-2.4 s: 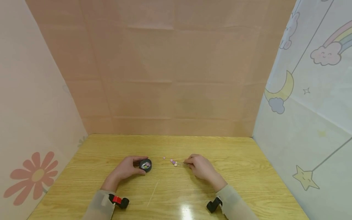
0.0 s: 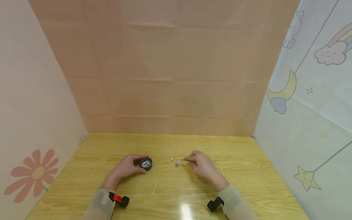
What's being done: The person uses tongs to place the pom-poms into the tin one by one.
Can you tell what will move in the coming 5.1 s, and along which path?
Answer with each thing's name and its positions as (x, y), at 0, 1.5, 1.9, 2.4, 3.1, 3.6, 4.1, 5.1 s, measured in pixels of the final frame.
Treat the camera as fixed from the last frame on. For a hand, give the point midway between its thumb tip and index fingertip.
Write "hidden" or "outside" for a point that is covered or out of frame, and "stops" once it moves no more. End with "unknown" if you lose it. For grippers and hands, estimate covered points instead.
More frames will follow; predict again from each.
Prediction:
small metal tongs: (183, 160) (152, 158) (153, 159) (152, 158) (155, 157) (167, 155) (182, 156) (183, 163)
pale pink pom-pom: (179, 161) (147, 159) (148, 161) hidden hidden hidden hidden hidden
right hand: (189, 163) (155, 160) (155, 161) (156, 161) (157, 160) (170, 157) (186, 159) (186, 166)

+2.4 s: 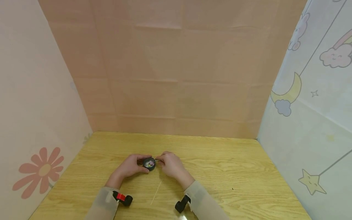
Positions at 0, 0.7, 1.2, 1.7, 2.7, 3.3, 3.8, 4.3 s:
small metal tongs: (156, 160) (158, 158) (171, 157) (185, 159) (186, 165) (186, 165) (184, 164) (177, 161)
purple pom-pom: (180, 166) (180, 166) (180, 166) (180, 166) (180, 166) (180, 166) (179, 166) (173, 162)
right hand: (159, 163) (161, 162) (174, 159) (189, 161) (190, 168) (190, 169) (188, 166) (181, 163)

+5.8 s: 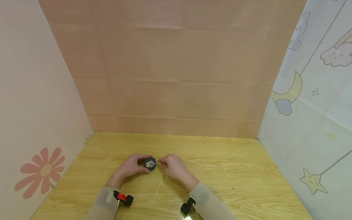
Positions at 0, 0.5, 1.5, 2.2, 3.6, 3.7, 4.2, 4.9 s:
small metal tongs: (157, 162) (158, 162) (169, 158) (188, 162) (188, 165) (188, 164) (188, 163) (186, 162)
right hand: (162, 165) (163, 165) (174, 162) (193, 166) (193, 168) (193, 167) (193, 166) (191, 166)

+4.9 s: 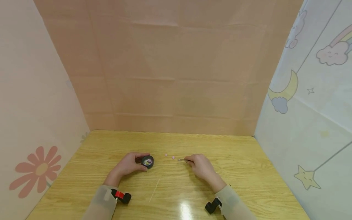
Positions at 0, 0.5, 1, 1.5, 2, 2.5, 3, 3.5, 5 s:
small metal tongs: (183, 159) (175, 161) (161, 160) (154, 158) (154, 160) (155, 160) (155, 160) (160, 158) (179, 158)
small pale pink pom-pom: (179, 159) (171, 161) (155, 160) (149, 160) (148, 161) (149, 161) hidden hidden hidden
right hand: (188, 163) (178, 163) (165, 162) (158, 161) (158, 162) (159, 163) (159, 163) (163, 161) (182, 161)

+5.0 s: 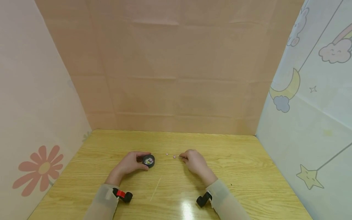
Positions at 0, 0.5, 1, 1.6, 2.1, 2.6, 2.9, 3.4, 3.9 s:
small metal tongs: (180, 157) (179, 156) (179, 157) (179, 157) (179, 157) (172, 156) (162, 155) (156, 158) (156, 159)
pink pom-pom: (174, 157) (174, 157) (174, 157) (175, 157) (174, 157) (167, 155) (157, 155) (151, 159) (151, 160)
right hand: (183, 160) (184, 161) (184, 161) (184, 160) (183, 161) (175, 159) (167, 159) (160, 161) (160, 161)

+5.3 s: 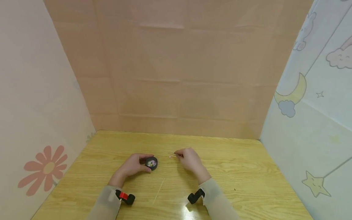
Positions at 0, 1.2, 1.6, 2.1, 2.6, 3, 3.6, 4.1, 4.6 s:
small metal tongs: (175, 154) (175, 157) (175, 158) (172, 157) (165, 157) (161, 161) (160, 160) (174, 156) (209, 155)
small pink pom-pom: (170, 156) (170, 156) (170, 157) (167, 157) (160, 157) (155, 161) (155, 162) hidden hidden
right hand: (178, 156) (179, 160) (179, 161) (176, 159) (168, 161) (165, 164) (164, 164) (177, 159) (213, 159)

